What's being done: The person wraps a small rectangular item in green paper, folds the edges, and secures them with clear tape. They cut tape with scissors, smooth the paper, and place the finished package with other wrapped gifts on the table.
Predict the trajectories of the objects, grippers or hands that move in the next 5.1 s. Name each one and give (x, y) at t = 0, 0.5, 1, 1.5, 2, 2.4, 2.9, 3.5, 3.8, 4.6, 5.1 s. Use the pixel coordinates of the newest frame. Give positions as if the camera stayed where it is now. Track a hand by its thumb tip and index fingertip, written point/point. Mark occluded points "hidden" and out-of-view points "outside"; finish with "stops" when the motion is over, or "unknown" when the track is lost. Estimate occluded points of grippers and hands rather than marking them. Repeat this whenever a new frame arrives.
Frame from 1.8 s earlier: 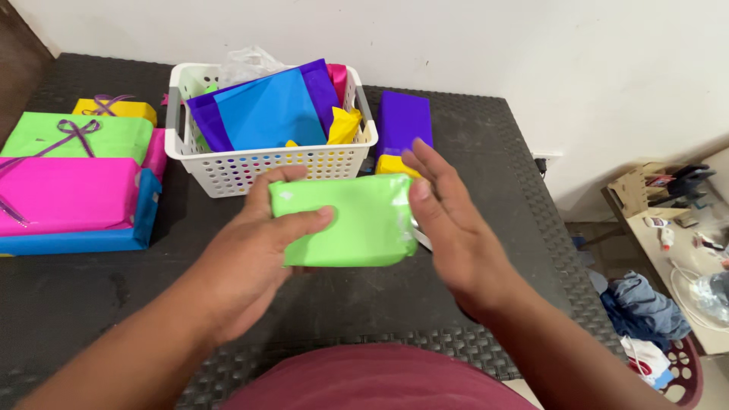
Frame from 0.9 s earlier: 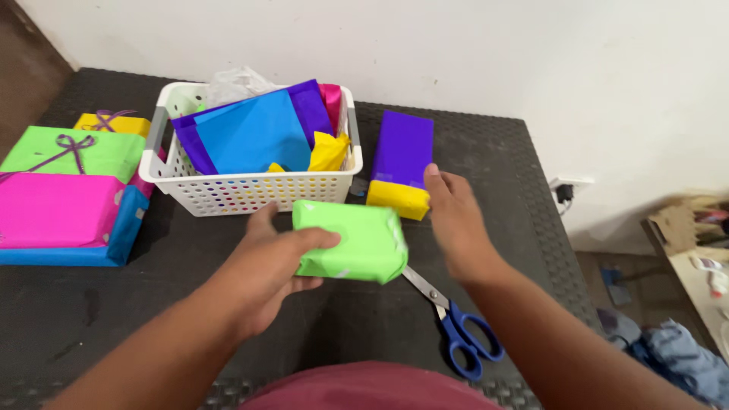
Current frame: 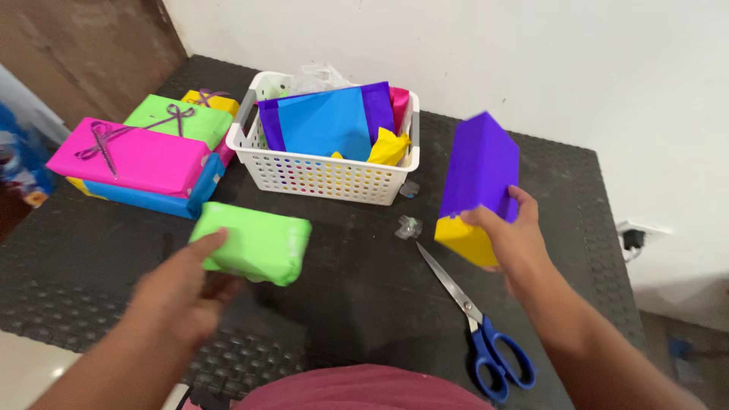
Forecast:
small plain green wrapped package: (251, 243) (168, 237) (168, 237) (174, 211) (60, 221) (67, 224) (51, 219) (84, 178) (98, 154) stops
purple and yellow wrapped box: (478, 188) (211, 153) outside (76, 237) (13, 244) stops
pink gift box with ribbon bow: (131, 156) (131, 156) (131, 156) (131, 156) (131, 156) (150, 173) (155, 172) (119, 138) (100, 227) (111, 242) (111, 242)
left hand: (224, 236)/(219, 242) (136, 188)/(135, 224) outside/(37, 202) (77, 242)/(95, 250) (58, 219)/(46, 204) (63, 240)/(47, 210) (52, 255)/(34, 206) (69, 177)/(55, 138) (36, 207)/(53, 204) (115, 124)/(122, 129) (151, 132)/(160, 141)
right hand: (468, 217)/(512, 190) (255, 247)/(290, 146) (151, 233)/(182, 181) (169, 245)/(187, 189) (61, 265)/(51, 206) (155, 214)/(143, 163) (168, 207)/(153, 150) (120, 197)/(111, 118) (101, 269)/(70, 198) (231, 124)/(258, 135) (223, 131)/(233, 135)

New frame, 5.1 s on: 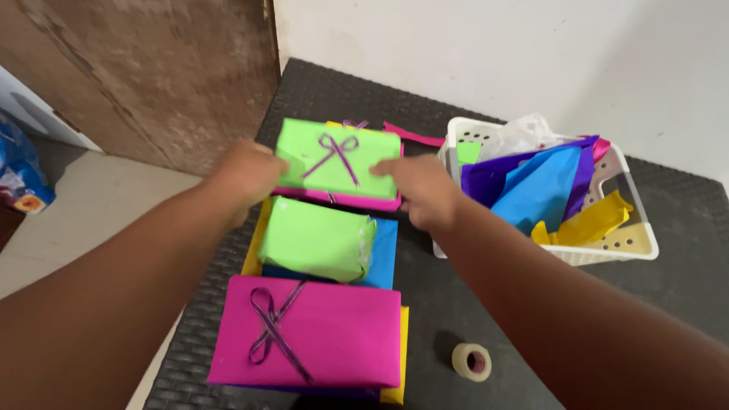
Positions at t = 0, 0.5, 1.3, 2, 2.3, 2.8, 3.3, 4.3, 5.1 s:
small plain green wrapped package: (319, 238) (324, 242) (331, 238) (366, 256) stops
stacked green and pink gifts with ribbon: (338, 163) (400, 130) (347, 275) (358, 292) stops
small yellow gift with purple ribbon: (347, 124) (347, 124) (347, 124) (347, 124) (347, 124) (347, 124) (347, 124) (383, 143) (401, 136)
blue-handled scissors: outside outside outside outside outside (605, 329) outside (574, 231) (574, 231)
roll of clear tape: (472, 362) (472, 362) (472, 362) (472, 362) (472, 362) (476, 294) (481, 227) (473, 240) (473, 240)
left hand: (288, 168)/(287, 175) (291, 260)/(295, 221) (303, 263)/(304, 220) (349, 302)/(355, 226) (469, 354)/(484, 298) (377, 319)/(390, 280) (474, 231)/(463, 196) (365, 160)/(348, 138) (355, 180)/(350, 169)
right hand: (373, 168)/(374, 169) (453, 135)/(441, 126) (389, 235)/(388, 213) (432, 250)/(431, 231) (542, 338)/(568, 301) (588, 405)/(599, 323) (645, 318)/(689, 248) (476, 183)/(472, 166) (415, 185)/(433, 133)

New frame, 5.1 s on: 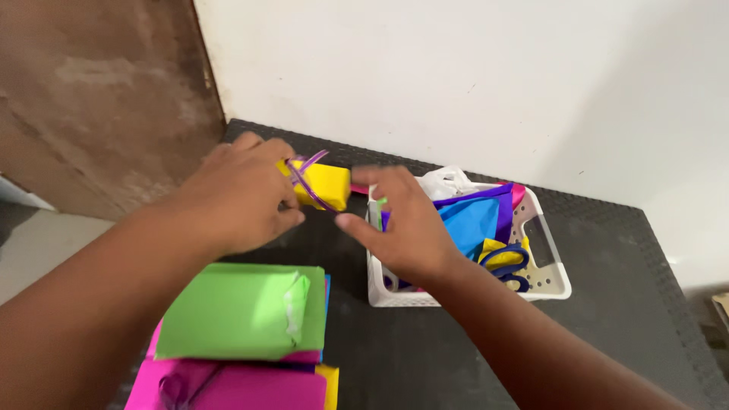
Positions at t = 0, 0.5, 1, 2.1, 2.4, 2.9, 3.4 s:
small plain green wrapped package: (233, 310) (233, 310) (233, 310) (281, 286) (286, 283) (297, 283) (297, 283)
purple and yellow wrapped box: (328, 387) (328, 387) outside outside outside outside outside
pink gift box with ribbon bow: (228, 387) (228, 387) (256, 382) (282, 404) outside outside outside
stacked green and pink gifts with ribbon: (285, 347) (285, 347) (285, 347) (311, 306) (319, 301) (328, 292) (328, 292)
small yellow gift with purple ribbon: (313, 184) (319, 316) (244, 396) (283, 355) (284, 355) stops
blue and yellow wrapped box: (327, 302) hidden hidden (218, 270) (227, 267) (237, 249) hidden
left hand: (292, 224)/(289, 213) (208, 358)/(169, 296) outside/(161, 330) (236, 271)/(240, 287) (239, 268)/(235, 279) (244, 269)/(191, 255) outside/(435, 370)
right hand: (346, 224)/(357, 177) (343, 312)/(346, 254) (286, 369)/(296, 320) (347, 260)/(307, 276) (347, 261)/(321, 269) (365, 263)/(350, 259) (508, 370)/(486, 357)

